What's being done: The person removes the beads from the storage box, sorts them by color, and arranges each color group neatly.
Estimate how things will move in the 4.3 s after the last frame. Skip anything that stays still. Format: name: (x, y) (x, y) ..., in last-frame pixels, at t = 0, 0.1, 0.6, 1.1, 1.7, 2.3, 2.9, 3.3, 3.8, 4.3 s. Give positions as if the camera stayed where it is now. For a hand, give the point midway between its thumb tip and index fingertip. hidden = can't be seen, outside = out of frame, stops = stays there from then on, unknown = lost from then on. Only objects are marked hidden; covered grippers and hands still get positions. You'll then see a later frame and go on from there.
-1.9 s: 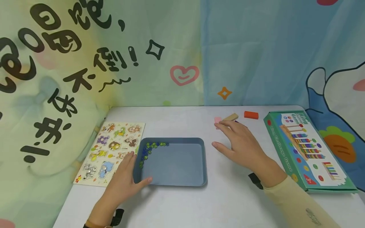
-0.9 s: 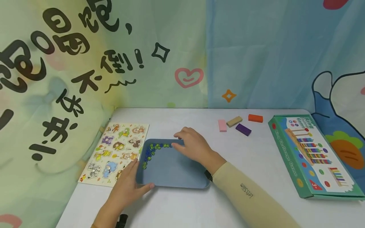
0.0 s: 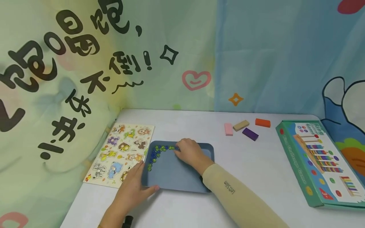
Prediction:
blue glass bead: (176, 149) (176, 149) (176, 149) (176, 148) (203, 135) (223, 148) (223, 153) stops
right hand: (180, 148) (180, 148) (180, 150) (182, 147) (207, 136) (228, 148) (227, 153) (227, 153) (228, 147) (203, 138)

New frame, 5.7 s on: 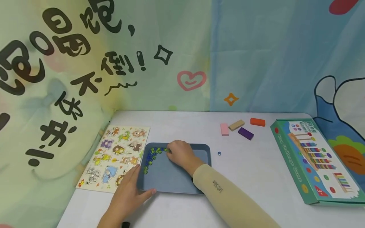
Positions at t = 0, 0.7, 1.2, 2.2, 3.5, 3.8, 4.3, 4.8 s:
green glass bead: (168, 150) (168, 150) (193, 142) (221, 166) (221, 170) stops
right hand: (173, 151) (175, 150) (198, 142) (225, 165) (225, 151) (205, 144) (179, 141) (171, 148)

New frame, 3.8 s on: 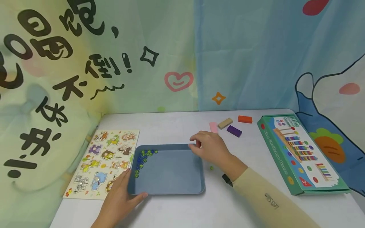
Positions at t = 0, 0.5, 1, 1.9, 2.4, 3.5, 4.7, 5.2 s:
green glass bead: (156, 151) (156, 151) (157, 152) (156, 153) (159, 149) (205, 147) (216, 168) (216, 168)
right hand: (195, 143) (169, 142) (162, 149) (164, 155) (165, 148) (211, 148) (221, 167) (222, 163)

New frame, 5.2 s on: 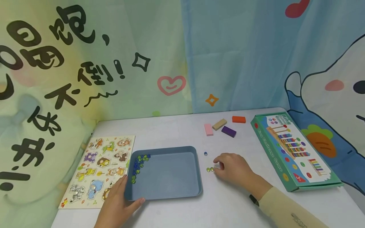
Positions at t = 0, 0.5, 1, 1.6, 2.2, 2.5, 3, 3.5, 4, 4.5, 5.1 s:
green glass bead: (147, 159) (147, 159) (147, 159) (147, 159) (146, 159) (147, 159) (152, 156) (173, 143) (203, 147) (215, 162) (216, 168)
right hand: (218, 164) (200, 150) (163, 148) (154, 156) (153, 160) (153, 160) (158, 155) (178, 144) (209, 148) (220, 161) (220, 167)

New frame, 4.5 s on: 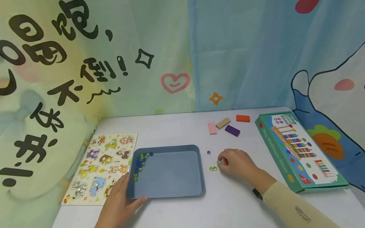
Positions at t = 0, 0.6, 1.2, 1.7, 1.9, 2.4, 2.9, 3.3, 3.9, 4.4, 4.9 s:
blue glass bead: (151, 154) (151, 154) (151, 154) (151, 154) (151, 154) (151, 154) (151, 154) (151, 154) (153, 156) (156, 151) (176, 140)
right hand: (223, 161) (224, 167) (225, 160) (202, 148) (185, 145) (160, 149) (155, 154) (156, 154) (160, 156) (160, 151) (180, 141)

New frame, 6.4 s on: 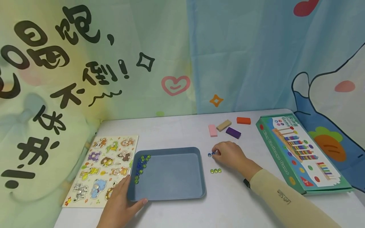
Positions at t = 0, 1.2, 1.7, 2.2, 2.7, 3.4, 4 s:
right hand: (217, 153) (212, 141) (176, 141) (153, 156) (151, 163) (149, 165) (154, 166)

